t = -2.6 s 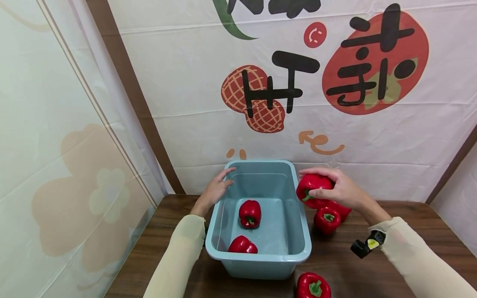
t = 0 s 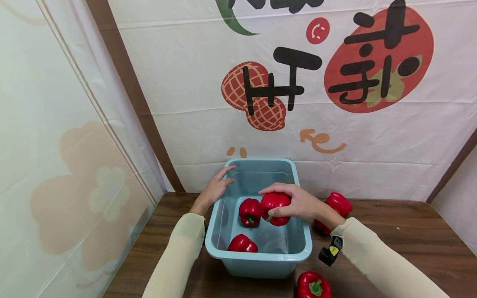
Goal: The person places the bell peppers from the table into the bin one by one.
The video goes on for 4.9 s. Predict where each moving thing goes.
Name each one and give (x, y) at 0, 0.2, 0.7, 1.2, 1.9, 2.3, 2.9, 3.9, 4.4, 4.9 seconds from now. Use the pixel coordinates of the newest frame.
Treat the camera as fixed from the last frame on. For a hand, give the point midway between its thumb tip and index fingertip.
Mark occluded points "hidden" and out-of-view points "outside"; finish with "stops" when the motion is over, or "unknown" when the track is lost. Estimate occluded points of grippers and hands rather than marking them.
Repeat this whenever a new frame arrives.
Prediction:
red bell pepper: (276, 208) (276, 210) (274, 214) (274, 215) (273, 218) (273, 220) (275, 227) (250, 225) stops
right hand: (255, 204) (256, 206) (254, 212) (254, 213) (252, 218) (252, 219) (252, 218) (269, 197) (297, 200) (299, 228)

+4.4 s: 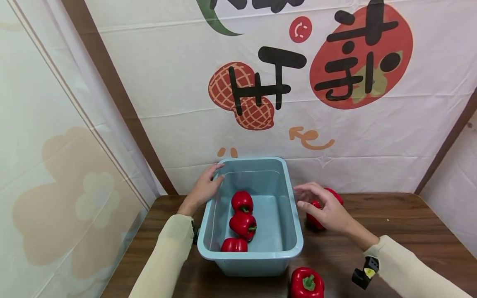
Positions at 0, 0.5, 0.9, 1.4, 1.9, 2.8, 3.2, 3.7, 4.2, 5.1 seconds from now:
red bell pepper: (307, 284) (307, 284) (307, 284) (305, 282) (305, 283) (306, 283) (307, 280) (308, 277) (310, 273) (315, 262)
right hand: (287, 197) (290, 226) (292, 241) (291, 261) (288, 268) (288, 272) (290, 269) (291, 267) (293, 264) (297, 252)

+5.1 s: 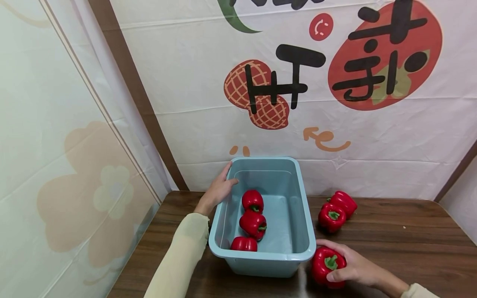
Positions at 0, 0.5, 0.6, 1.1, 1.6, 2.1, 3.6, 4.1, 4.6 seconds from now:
red bell pepper: (329, 267) (330, 262) (330, 260) (332, 253) (336, 241) (338, 234) (342, 220) (341, 214) (338, 208)
right hand: (310, 254) (311, 251) (311, 251) (313, 247) (317, 235) (319, 229) (323, 216) (320, 210) (318, 203)

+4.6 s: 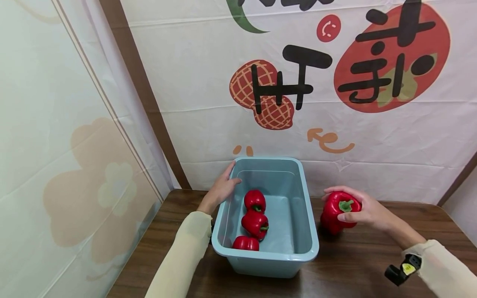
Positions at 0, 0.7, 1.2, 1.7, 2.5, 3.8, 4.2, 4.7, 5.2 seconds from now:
red bell pepper: (342, 209) (340, 202) (337, 198) (331, 194) (321, 189) (299, 187) (291, 190) (288, 191) (286, 193)
right hand: (322, 204) (320, 197) (316, 194) (311, 190) (301, 185) (280, 184) (272, 187) (268, 187) (266, 190)

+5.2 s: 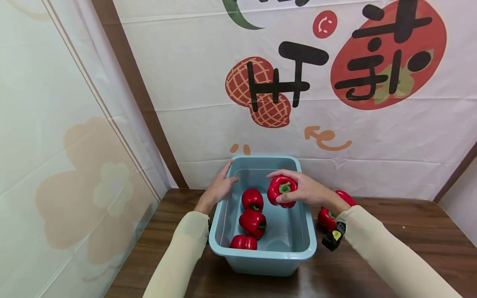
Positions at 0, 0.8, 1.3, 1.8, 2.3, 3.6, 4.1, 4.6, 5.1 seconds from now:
red bell pepper: (282, 191) (282, 194) (282, 194) (282, 196) (282, 247) stops
right hand: (263, 188) (262, 192) (262, 193) (261, 193) (261, 191) (299, 176) (313, 181) (319, 187) (319, 193)

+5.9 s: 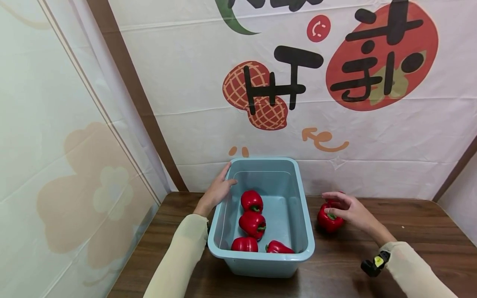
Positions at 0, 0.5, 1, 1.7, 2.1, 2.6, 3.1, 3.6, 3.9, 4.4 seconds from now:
right hand: (314, 202) (310, 209) stops

